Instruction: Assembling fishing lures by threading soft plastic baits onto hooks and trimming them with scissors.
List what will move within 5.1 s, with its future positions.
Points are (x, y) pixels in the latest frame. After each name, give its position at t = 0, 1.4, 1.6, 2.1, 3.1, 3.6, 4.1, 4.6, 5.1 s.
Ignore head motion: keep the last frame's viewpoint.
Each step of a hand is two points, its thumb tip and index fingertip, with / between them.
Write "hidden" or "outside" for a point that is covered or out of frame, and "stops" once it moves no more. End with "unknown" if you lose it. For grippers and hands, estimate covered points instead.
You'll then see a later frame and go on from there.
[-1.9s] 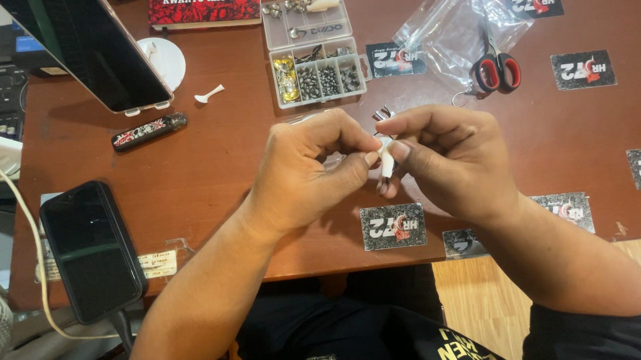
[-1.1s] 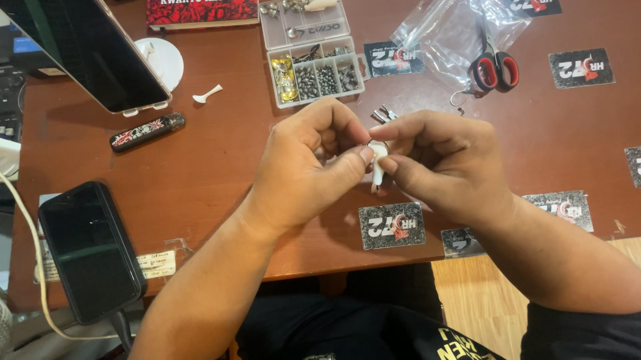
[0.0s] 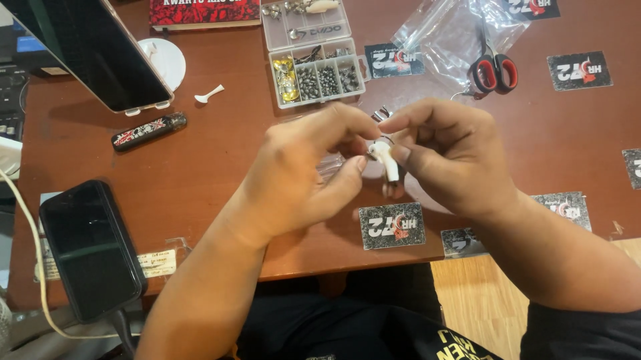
white soft lure rigged on a hook: (386, 159) (393, 150) (392, 150) (393, 154) (392, 164) (387, 163) (386, 162) (390, 158) (400, 154)
left hand: (358, 159)/(372, 140) (377, 151)/(377, 139) (377, 151)/(377, 139) (374, 150)/(374, 147) (371, 158)/(376, 153) (363, 159)/(367, 163) (358, 157)/(352, 172) (354, 166)/(361, 165) (367, 159)/(363, 172)
right hand: (389, 152)/(382, 134) (411, 145)/(413, 145) (412, 143)/(413, 147) (408, 140)/(409, 152) (404, 151)/(405, 164) (402, 156)/(401, 166) (402, 148)/(407, 163) (400, 152)/(407, 155) (410, 150)/(420, 149)

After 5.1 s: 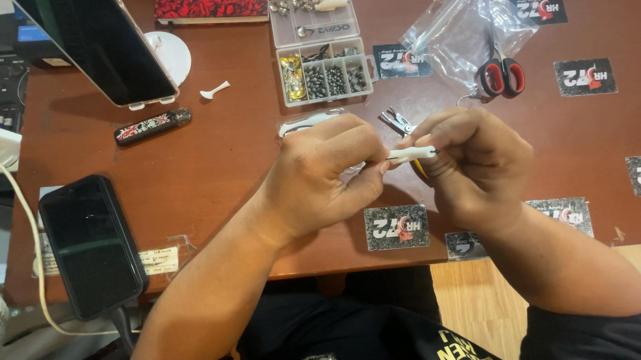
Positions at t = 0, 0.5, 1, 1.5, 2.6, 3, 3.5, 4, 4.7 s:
white soft lure rigged on a hook: (412, 154) (414, 135) (400, 139) (405, 140) (408, 151) (408, 152) (409, 154) (411, 155) (418, 154)
left hand: (379, 157)/(374, 170) (388, 157)/(389, 140) (385, 145)/(382, 138) (390, 149)/(387, 134) (397, 157)/(391, 150) (397, 156)/(393, 151) (394, 158)/(390, 151) (401, 164)/(392, 152) (400, 160)/(390, 148)
right hand: (421, 150)/(431, 149) (431, 137)/(434, 128) (410, 147)/(407, 119) (411, 145)/(405, 134) (410, 154)/(406, 141) (411, 155)/(406, 142) (413, 157)/(406, 142) (415, 154)/(412, 144) (424, 156)/(417, 139)

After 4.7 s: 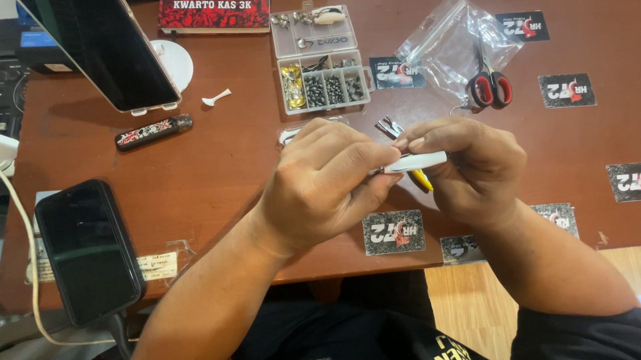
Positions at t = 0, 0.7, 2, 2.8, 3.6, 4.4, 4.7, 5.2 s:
white soft lure rigged on a hook: (415, 162) (415, 162) (400, 131) (409, 126) (390, 152) (380, 165) (387, 153) (402, 160)
left hand: (399, 168)/(389, 157) (401, 177)/(391, 162) (364, 152)/(375, 133) (365, 151)/(363, 157) (385, 161)/(381, 148) (390, 167)/(379, 161) (391, 169)/(383, 145) (385, 172)/(388, 154)
right hand: (420, 164)/(413, 148) (417, 161)/(414, 151) (412, 138)/(406, 146) (420, 130)/(419, 130) (401, 156)/(395, 143) (385, 168)/(390, 168) (395, 159)/(393, 152) (408, 157)/(407, 143)

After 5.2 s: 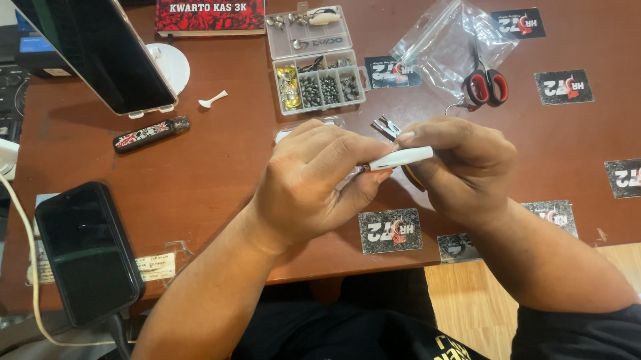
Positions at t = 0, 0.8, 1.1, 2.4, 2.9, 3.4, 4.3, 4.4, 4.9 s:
white soft lure rigged on a hook: (402, 158) (475, 66) (477, 44) (334, 39) stops
left hand: (385, 170)/(387, 152) (371, 152)/(367, 113) (338, 126)/(334, 104) (328, 39)/(324, 25) outside outside outside outside outside
right hand: (408, 155)/(407, 141) (476, 68)/(484, 68) (481, 57)/(484, 61) (392, 116)/(391, 108) (384, 123)/(381, 107) (379, 120)/(379, 104) (380, 123)/(377, 107) stops

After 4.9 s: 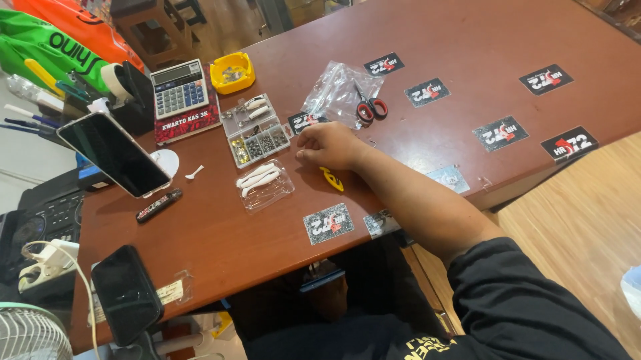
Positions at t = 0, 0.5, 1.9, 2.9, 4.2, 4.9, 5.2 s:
left hand: (83, 121)/(78, 128) (74, 180)/(66, 189) unknown
right hand: (302, 154)/(298, 146) (301, 156)/(298, 147) (302, 150)/(300, 143) (315, 139)/(311, 130) (351, 111)/(354, 100) (373, 114)/(376, 103) (374, 117)/(380, 102)

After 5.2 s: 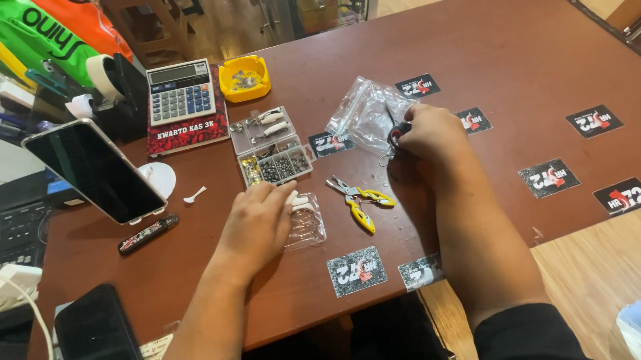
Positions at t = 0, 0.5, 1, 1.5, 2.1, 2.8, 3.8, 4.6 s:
white paddle-tail soft bait: (288, 196) (259, 183) (246, 170) (245, 175) (248, 181) (231, 189) (242, 182) (249, 187)
red and black scissors: (398, 128) (394, 109) (323, 174) (300, 217) (297, 207) (290, 205) (296, 205) (296, 206)
left hand: (289, 209)/(294, 188) (257, 189)/(250, 178) (251, 177)/(252, 159) (257, 177)/(253, 161) (268, 179)/(267, 168) (262, 181)/(261, 169) (264, 173)/(261, 167) (269, 180)/(265, 173)
right hand: (401, 140)/(406, 124) (396, 126)/(398, 106) (334, 173)/(316, 158) (297, 238)/(294, 215) (296, 226)/(291, 204) (291, 225)/(285, 204) (296, 223)/(291, 203) (297, 225)/(290, 205)

